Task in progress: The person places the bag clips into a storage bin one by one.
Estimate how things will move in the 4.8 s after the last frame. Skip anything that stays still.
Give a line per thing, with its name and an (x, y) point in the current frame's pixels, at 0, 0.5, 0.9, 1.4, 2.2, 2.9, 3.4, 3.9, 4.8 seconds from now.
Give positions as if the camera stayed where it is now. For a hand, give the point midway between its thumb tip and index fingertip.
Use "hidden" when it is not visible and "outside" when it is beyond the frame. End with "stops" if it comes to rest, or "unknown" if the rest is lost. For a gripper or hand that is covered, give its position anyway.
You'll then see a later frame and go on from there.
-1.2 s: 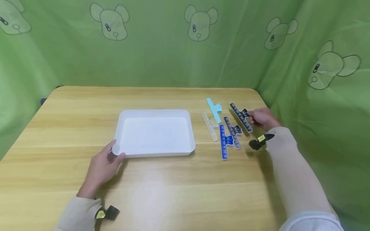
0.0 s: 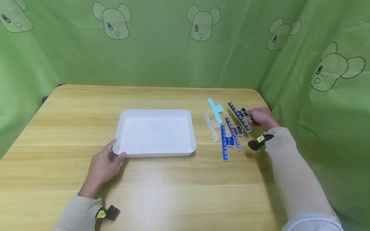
black bag clip with piano-key print: (241, 116) (240, 115) (239, 114) (237, 114) (235, 114) (233, 114) (231, 113) (230, 113) (228, 114)
right hand: (253, 113) (253, 113) (251, 112) (250, 111) (247, 111) (246, 111) (245, 110) (244, 110) (241, 110)

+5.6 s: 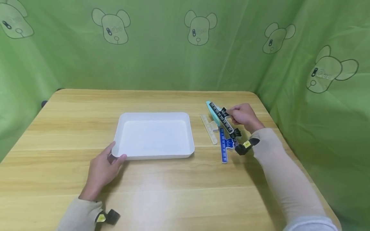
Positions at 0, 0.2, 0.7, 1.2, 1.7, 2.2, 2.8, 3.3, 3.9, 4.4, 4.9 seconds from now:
black bag clip with piano-key print: (223, 116) (222, 116) (220, 116) (219, 117) (216, 118) (213, 118) (211, 118) (211, 119) (209, 122) stops
right hand: (236, 113) (235, 113) (233, 113) (232, 114) (229, 114) (227, 114) (225, 116) (224, 116) (222, 118) stops

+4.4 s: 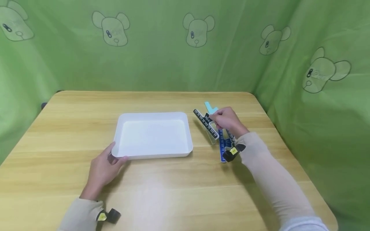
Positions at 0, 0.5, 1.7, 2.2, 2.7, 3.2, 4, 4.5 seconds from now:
black bag clip with piano-key print: (206, 123) (207, 122) (203, 121) (200, 121) (199, 122) (197, 123) (194, 124) (192, 126)
right hand: (219, 119) (219, 119) (215, 118) (213, 118) (211, 118) (209, 119) (206, 120) (204, 121)

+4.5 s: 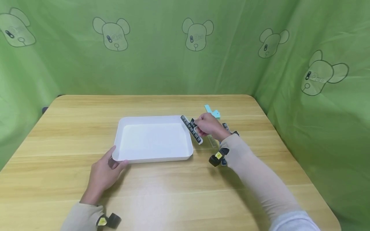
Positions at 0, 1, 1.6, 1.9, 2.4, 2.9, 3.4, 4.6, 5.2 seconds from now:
black bag clip with piano-key print: (192, 128) (188, 130) (186, 131) (186, 132) (184, 133) (183, 135) (182, 136) (180, 139) (180, 139)
right hand: (204, 124) (200, 126) (199, 127) (198, 128) (197, 129) (196, 130) (196, 133) (195, 137) (197, 137)

